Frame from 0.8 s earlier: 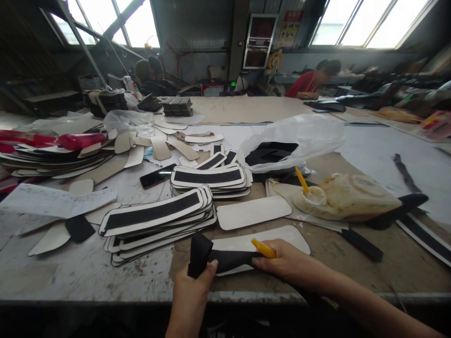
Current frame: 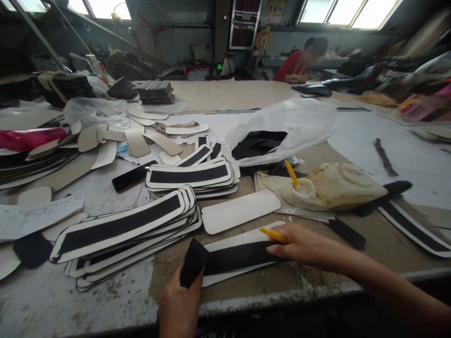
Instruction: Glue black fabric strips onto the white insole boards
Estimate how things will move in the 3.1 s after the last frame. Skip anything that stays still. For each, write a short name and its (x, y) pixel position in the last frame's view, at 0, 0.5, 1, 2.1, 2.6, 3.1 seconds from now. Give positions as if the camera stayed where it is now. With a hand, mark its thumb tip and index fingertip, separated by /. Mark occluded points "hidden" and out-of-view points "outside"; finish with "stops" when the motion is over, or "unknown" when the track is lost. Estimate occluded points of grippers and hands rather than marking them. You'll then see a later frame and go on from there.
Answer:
yellow-handled glue brush: (278, 237) (288, 231) (288, 229) (287, 227) (310, 223) (338, 236)
right hand: (269, 248)/(276, 254) (281, 236)/(285, 239) (282, 235)/(288, 241) (281, 235)/(288, 239) (299, 219)/(303, 233) (310, 229)/(311, 243)

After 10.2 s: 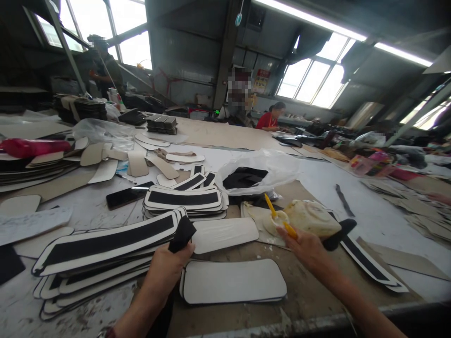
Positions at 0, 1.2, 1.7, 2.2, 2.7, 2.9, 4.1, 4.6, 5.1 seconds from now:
yellow-handled glue brush: (291, 233) (251, 280) (244, 297) (324, 284) (214, 321) (218, 321) (241, 301) outside (234, 337)
bunch of black fabric strips: (182, 237) (175, 294) (174, 304) (173, 315) (171, 329) (186, 335) (155, 332) hidden hidden
black fabric strip: hidden hidden hidden hidden hidden hidden (204, 327) outside (214, 337)
left hand: (194, 244)/(186, 252) (187, 300)/(171, 331) unknown
right hand: (280, 228)/(285, 239) (245, 270)/(248, 276) (245, 285)/(244, 290) (312, 274)/(310, 272) (195, 335)/(196, 327) (209, 326)/outside (223, 327)/outside outside (226, 331)/(221, 335)

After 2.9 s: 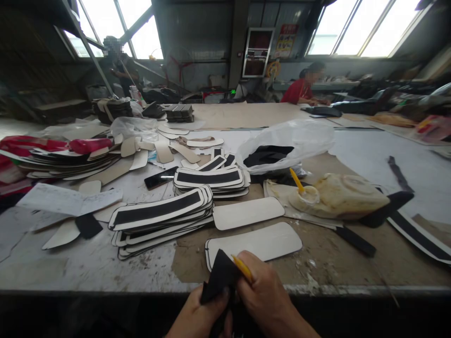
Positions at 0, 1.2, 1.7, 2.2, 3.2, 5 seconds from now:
yellow-handled glue brush: (245, 270) (265, 256) (254, 333) (259, 283) (226, 243) (306, 226)
bunch of black fabric strips: (218, 277) (194, 271) hidden hidden (202, 243) hidden
black fabric strip: hidden (233, 272) (235, 318) (241, 282) (250, 262) (250, 248)
left hand: (227, 285)/(229, 324) (214, 281)/(206, 296) unknown
right hand: (237, 273)/(239, 284) (249, 273)/(270, 286) (243, 319)/(231, 297) (252, 278)/(247, 281) (226, 250)/(231, 255) (297, 224)/(300, 237)

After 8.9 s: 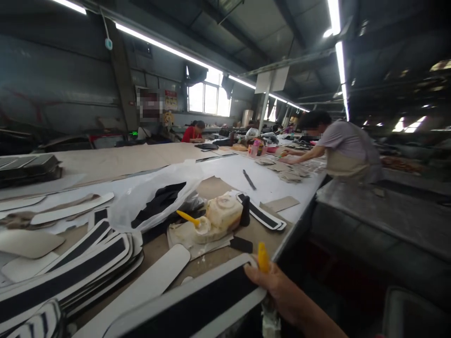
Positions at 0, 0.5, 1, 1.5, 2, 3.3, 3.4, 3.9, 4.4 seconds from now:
yellow-handled glue brush: (266, 286) (252, 275) (238, 265) (226, 255) outside outside outside outside outside
white insole board: (194, 306) (239, 249) (260, 223) stops
white insole board: (137, 294) (137, 294) (140, 302) (144, 313) outside outside stops
black fabric strip: (194, 306) (239, 249) (260, 223) stops

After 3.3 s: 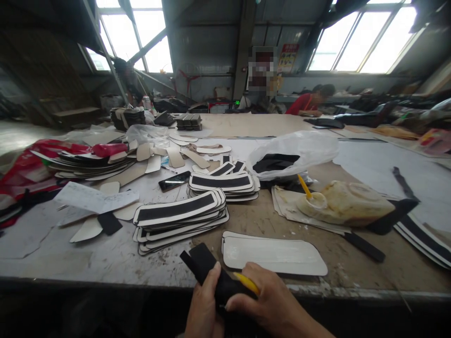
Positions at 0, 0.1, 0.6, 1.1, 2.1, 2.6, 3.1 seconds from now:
yellow-handled glue brush: (248, 284) (257, 280) (297, 255) (290, 255) (259, 235) (296, 248) (307, 249)
bunch of black fabric strips: (206, 268) (204, 267) (196, 253) (225, 254) (218, 237) stops
black fabric strip: hidden (230, 296) (272, 275) (263, 276) (260, 253) (261, 252) (263, 256)
left hand: (220, 263)/(225, 267) (216, 263)/(221, 267) (211, 254)/(211, 258) (236, 262)/(239, 272) (231, 242)/(218, 257) (231, 245)/(221, 258) (231, 247)/(221, 265)
right hand: (227, 298)/(246, 297) (235, 282)/(252, 295) (281, 253)/(293, 269) (270, 254)/(278, 275) (252, 243)/(263, 249) (289, 253)/(292, 259) (299, 249)/(301, 253)

